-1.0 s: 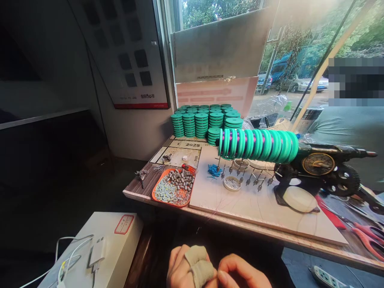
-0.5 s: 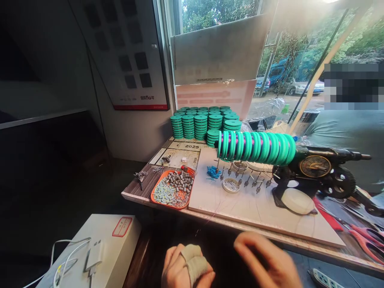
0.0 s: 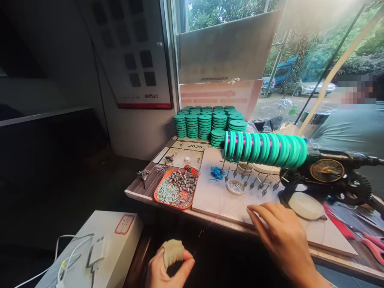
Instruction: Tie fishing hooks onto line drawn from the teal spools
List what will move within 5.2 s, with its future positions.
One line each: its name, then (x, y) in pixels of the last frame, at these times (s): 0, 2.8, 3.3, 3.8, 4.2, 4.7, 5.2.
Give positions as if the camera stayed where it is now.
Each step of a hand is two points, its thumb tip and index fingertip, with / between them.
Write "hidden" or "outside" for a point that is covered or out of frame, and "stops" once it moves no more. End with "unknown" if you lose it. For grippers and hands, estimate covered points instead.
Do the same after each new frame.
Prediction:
left hand: (193, 260)/(189, 261) (193, 274)/(190, 279) (190, 274)/(192, 281) (186, 270)/(191, 281) (187, 268)/(192, 277) (192, 272)/(192, 280) (193, 271)/(190, 279)

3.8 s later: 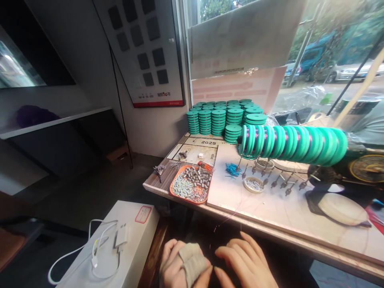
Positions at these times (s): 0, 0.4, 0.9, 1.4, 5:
left hand: (203, 257)/(208, 268) (204, 255)/(209, 265) (209, 260)/(209, 267) (211, 259)/(207, 266) (207, 234)/(200, 234)

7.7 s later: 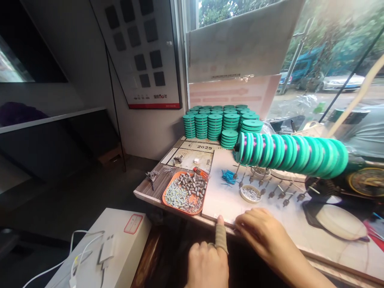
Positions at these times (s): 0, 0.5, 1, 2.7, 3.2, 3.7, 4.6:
thin pink fishing line: (229, 226) (244, 226) (245, 226) (246, 230) (205, 231) (210, 230) (225, 242)
left hand: (216, 253)/(216, 249) (209, 247)/(212, 248) (208, 245)/(219, 216) (215, 250)/(225, 238) unknown
right hand: (241, 220)/(238, 229) (278, 228)/(267, 224) (283, 229)/(270, 224) (280, 234)/(271, 239) (242, 251)/(224, 258) (232, 242)/(224, 245) (231, 248)/(225, 248)

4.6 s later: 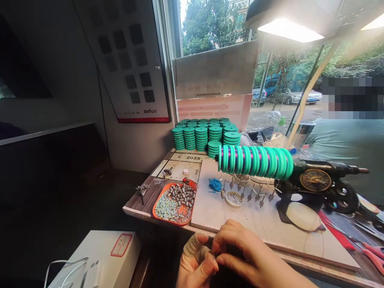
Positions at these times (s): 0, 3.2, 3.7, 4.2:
thin pink fishing line: (211, 248) hidden hidden (248, 257)
right hand: (216, 253)/(214, 255) (311, 287)/(290, 286) unknown

